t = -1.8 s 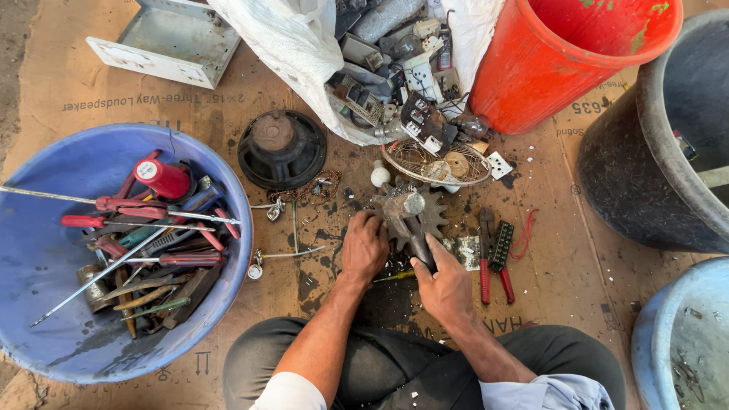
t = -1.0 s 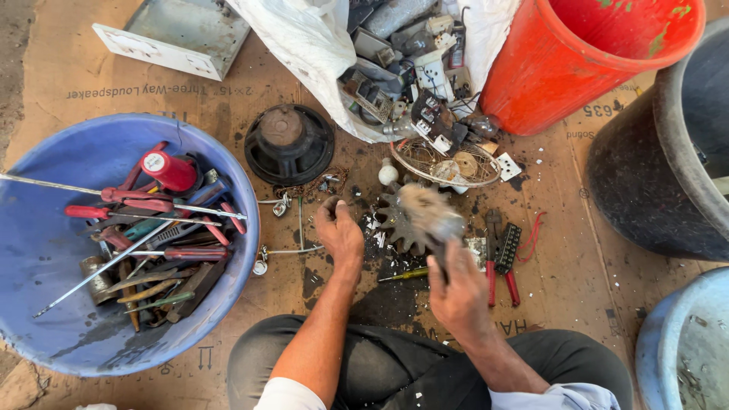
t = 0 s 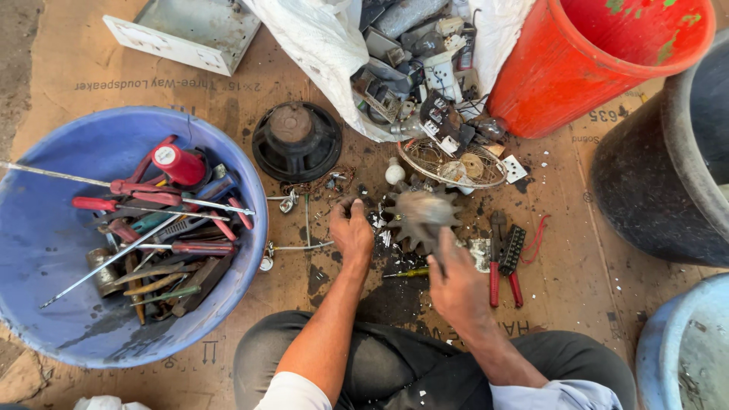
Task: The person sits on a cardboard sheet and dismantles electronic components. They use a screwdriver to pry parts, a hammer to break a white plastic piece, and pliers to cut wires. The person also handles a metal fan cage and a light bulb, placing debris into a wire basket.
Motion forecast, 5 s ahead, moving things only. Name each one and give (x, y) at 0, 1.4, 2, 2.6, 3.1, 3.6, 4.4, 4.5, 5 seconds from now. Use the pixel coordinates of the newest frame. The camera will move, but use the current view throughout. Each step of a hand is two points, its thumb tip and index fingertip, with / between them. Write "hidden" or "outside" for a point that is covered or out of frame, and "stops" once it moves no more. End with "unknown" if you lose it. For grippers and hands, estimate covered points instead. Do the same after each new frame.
left hand: (356, 203)/(354, 202) (383, 223)/(387, 219) (393, 225)/(390, 219) (390, 218)/(390, 213) (391, 229)/(393, 218) (396, 226)/(395, 219) (389, 226)/(392, 215) (390, 226)/(392, 214) (397, 222)/(393, 216)

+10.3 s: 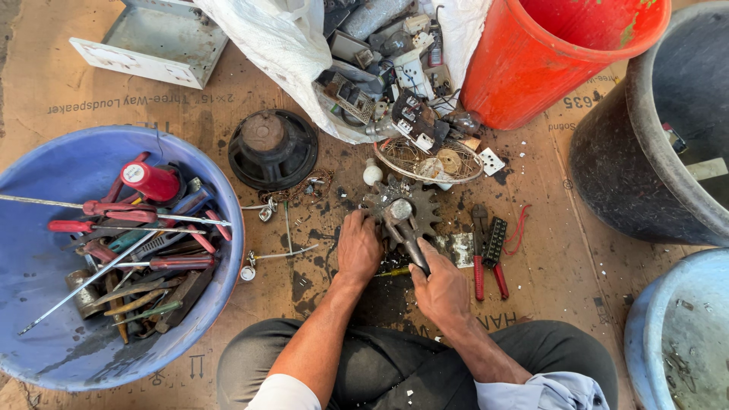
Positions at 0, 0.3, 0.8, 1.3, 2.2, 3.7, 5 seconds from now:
metal hammer: (406, 232) (403, 232) (410, 227) (420, 228) (412, 229) (405, 231) (425, 236)
small metal electrical part: hidden hidden hidden hidden (373, 224) (371, 223) (409, 258)
left hand: (370, 227)/(372, 224) (367, 229)/(372, 224) (375, 225)/(373, 222) (375, 225)/(379, 213) (371, 228)/(371, 222) (371, 228)/(371, 222) (405, 265)/(407, 252)
right hand: (412, 268)/(424, 239) (412, 267)/(423, 239) (412, 263)/(425, 235) (415, 261)/(432, 234) (413, 265)/(427, 237) (410, 267)/(421, 238) (417, 260)/(410, 256)

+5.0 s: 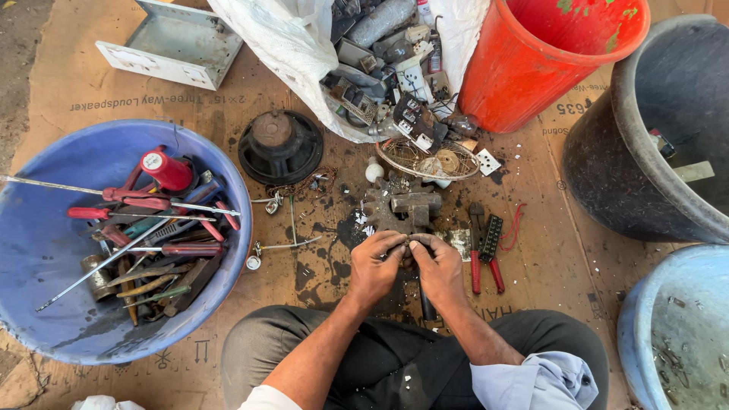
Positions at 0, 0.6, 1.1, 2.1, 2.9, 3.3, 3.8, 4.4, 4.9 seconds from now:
small yellow screwdriver: (392, 260) (392, 260) (392, 260) (392, 260) (392, 260) (392, 260) (392, 260) (383, 261) (377, 260)
small metal electrical part: (407, 243) (401, 242) (380, 233) (339, 214) (370, 211) (367, 202) stops
left hand: (403, 248)/(404, 236) (397, 246)/(400, 239) (344, 216)/(347, 218) (334, 201)/(337, 203) (380, 210)/(376, 211) (371, 209)/(370, 214) (369, 209)/(366, 213) (370, 208)/(368, 214) (371, 210)/(371, 210)
right hand: (414, 244)/(408, 242) (409, 245)/(404, 242) (379, 219)/(384, 215) (493, 240)/(496, 229) (492, 268)/(504, 249) (419, 248)/(427, 239) (401, 261)/(403, 258) (401, 255)/(408, 251) (412, 255)/(410, 246)

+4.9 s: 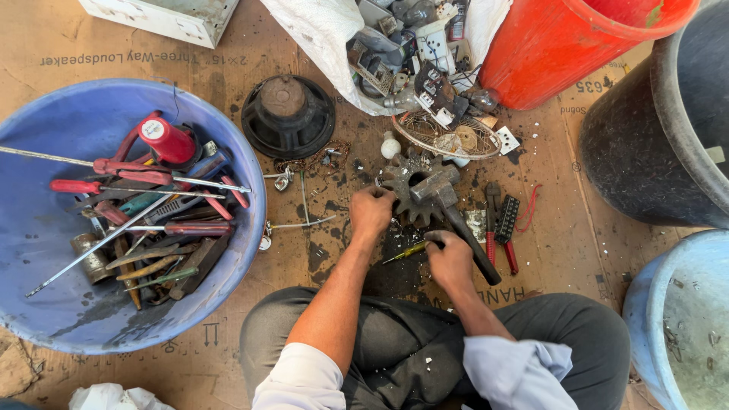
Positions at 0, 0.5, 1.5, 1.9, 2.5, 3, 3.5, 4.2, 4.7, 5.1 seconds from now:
metal hammer: (450, 211) (451, 213) (436, 211) (440, 212) (442, 202) (453, 225) (459, 222) stops
heavy metal gear: (416, 189) (416, 189) (416, 189) (416, 189) (416, 189) (416, 189) (440, 195) (448, 193) stops
left hand: (390, 195)/(388, 195) (392, 196)/(390, 197) (389, 194)/(389, 196) (374, 183)/(386, 195) (370, 182)/(384, 195) (390, 207)/(388, 198) (426, 224)/(423, 222) (377, 194)/(379, 193) (384, 187)/(389, 186) (376, 176)/(377, 174)
right hand: (431, 243)/(429, 233) (448, 236)/(463, 220) (433, 241)/(448, 219) (435, 238)/(456, 209) (440, 234)/(459, 205) (446, 249)/(456, 233) (451, 244)/(457, 229) (456, 240)/(462, 229) (454, 239)/(457, 228) (453, 238)/(455, 227)

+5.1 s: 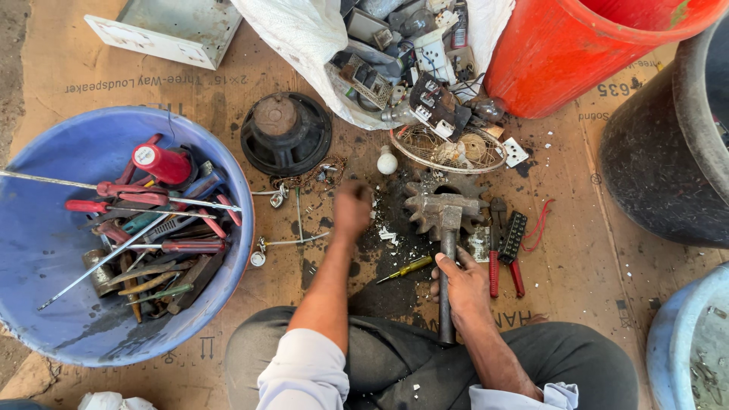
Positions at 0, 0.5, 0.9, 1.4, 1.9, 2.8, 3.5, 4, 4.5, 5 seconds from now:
metal hammer: (449, 236) (449, 238) (458, 240) (478, 277) (473, 272) stops
heavy metal gear: (439, 205) (439, 205) (439, 205) (439, 205) (439, 206) (420, 220) stops
small metal electrical part: hidden hidden hidden hidden hidden (397, 220) (451, 277) (465, 254) (422, 272) (404, 277)
left hand: (367, 190)/(368, 187) (355, 198)/(365, 200) (356, 198)/(359, 204) (358, 206)/(364, 200) (355, 201)/(356, 199) (398, 219)/(401, 218) (441, 264)/(441, 258) outside (418, 272)/(421, 267) (399, 279)/(398, 278)
right hand: (439, 257)/(446, 244) (439, 258)/(447, 246) (447, 258)/(451, 247) (450, 287)/(462, 280) (410, 241)/(433, 201) (407, 237)/(410, 213) (465, 279)/(462, 271) (461, 259)/(458, 253) (421, 280)/(424, 271) (410, 279)/(419, 267)

